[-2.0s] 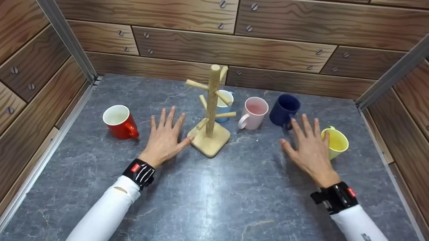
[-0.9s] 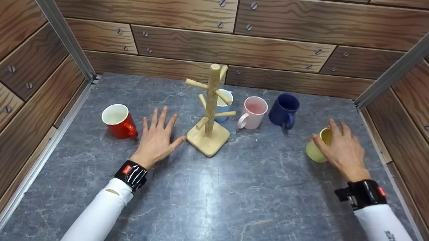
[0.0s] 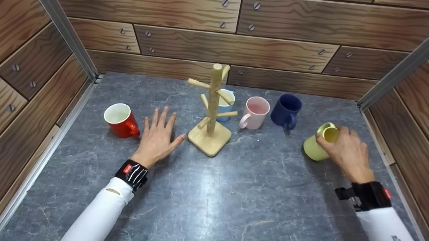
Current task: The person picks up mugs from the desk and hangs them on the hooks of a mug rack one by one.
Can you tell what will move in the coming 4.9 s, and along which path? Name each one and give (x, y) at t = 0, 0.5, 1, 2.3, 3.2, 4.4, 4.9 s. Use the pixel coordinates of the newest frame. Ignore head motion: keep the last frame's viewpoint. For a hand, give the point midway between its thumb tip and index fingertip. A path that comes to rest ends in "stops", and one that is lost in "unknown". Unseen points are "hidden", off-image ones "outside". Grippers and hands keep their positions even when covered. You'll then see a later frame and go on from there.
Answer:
yellow mug: (318, 145) (301, 143) (274, 146) (223, 152) (207, 146) (208, 141) (207, 140)
left hand: (188, 128) (189, 125) (201, 135) (226, 156) (207, 150) (207, 144) (207, 143)
right hand: (331, 135) (314, 137) (288, 143) (237, 151) (220, 147) (219, 142) (219, 140)

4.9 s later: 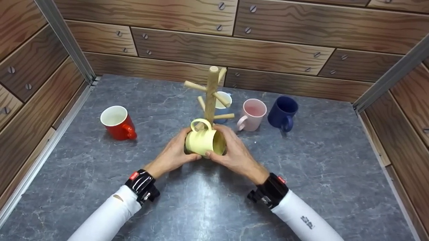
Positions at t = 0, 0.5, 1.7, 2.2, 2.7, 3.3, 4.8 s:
dark blue mug: (283, 112) (283, 112) (283, 112) (283, 112) (283, 112) (283, 112) (284, 122)
left hand: (204, 145) (203, 143) (193, 123) (190, 131) (188, 137) (185, 141) (190, 140)
right hand: (216, 142) (219, 142) (258, 126) (288, 128) (292, 118) (284, 104) (291, 113)

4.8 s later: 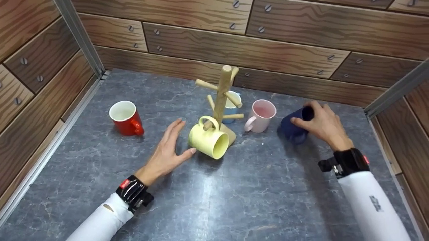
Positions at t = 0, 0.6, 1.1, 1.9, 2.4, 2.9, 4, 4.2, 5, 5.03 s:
dark blue mug: (296, 125) (286, 138) (277, 141) (258, 142) (250, 142) (246, 134) (242, 120) stops
left hand: (198, 139) (206, 136) (217, 139) (248, 150) (246, 147) (239, 141) (235, 128) stops
right hand: (302, 116) (297, 127) (290, 128) (270, 129) (263, 128) (263, 125) (258, 108) (257, 107) (253, 105) (253, 105)

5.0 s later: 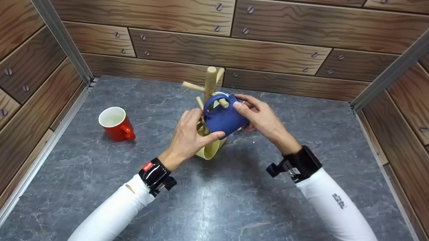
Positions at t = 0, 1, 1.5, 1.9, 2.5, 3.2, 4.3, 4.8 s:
dark blue mug: (225, 117) (222, 117) (193, 122) stops
wooden mug rack: (209, 92) (209, 92) (209, 92) (209, 92) (209, 92) (216, 88) (217, 107) (212, 112)
left hand: (223, 128) (211, 124) (203, 115) (221, 114) (238, 111) (236, 112) (209, 112) (200, 107)
right hand: (240, 104) (239, 107) (250, 104) (251, 95) (234, 75) (236, 79) (248, 101) (243, 110)

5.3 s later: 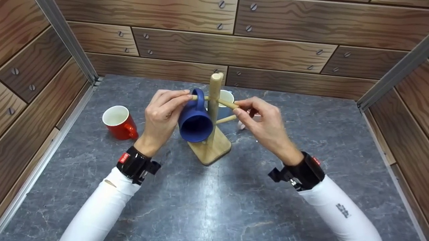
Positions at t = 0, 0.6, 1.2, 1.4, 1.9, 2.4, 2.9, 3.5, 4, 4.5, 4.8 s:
pink mug: (243, 125) (243, 125) (243, 125) (243, 125) (243, 125) (243, 125) (245, 114) (247, 138) (241, 151) (229, 161) (220, 162)
left hand: (197, 103) (173, 103) (175, 128) (177, 132) (180, 137) (180, 137) (181, 139) (187, 143) (191, 149) (214, 161) (220, 166)
right hand: (241, 112) (260, 104) (260, 106) (256, 109) (248, 113) (249, 115) (254, 114) (261, 135) (255, 144) (241, 153) (232, 155)

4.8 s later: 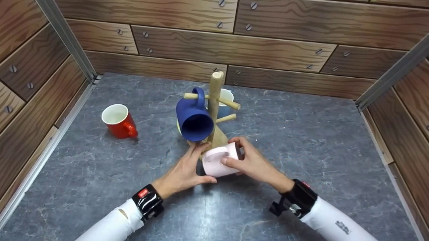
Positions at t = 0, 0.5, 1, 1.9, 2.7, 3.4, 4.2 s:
pink mug: (221, 160) (213, 157) (212, 153) (212, 150) (208, 149) stops
left hand: (220, 164) (215, 162) (211, 155) (209, 155) (204, 152) (180, 111) (194, 99)
right hand: (231, 154) (226, 151) (224, 145) (224, 139) (228, 138) (250, 118) (239, 119)

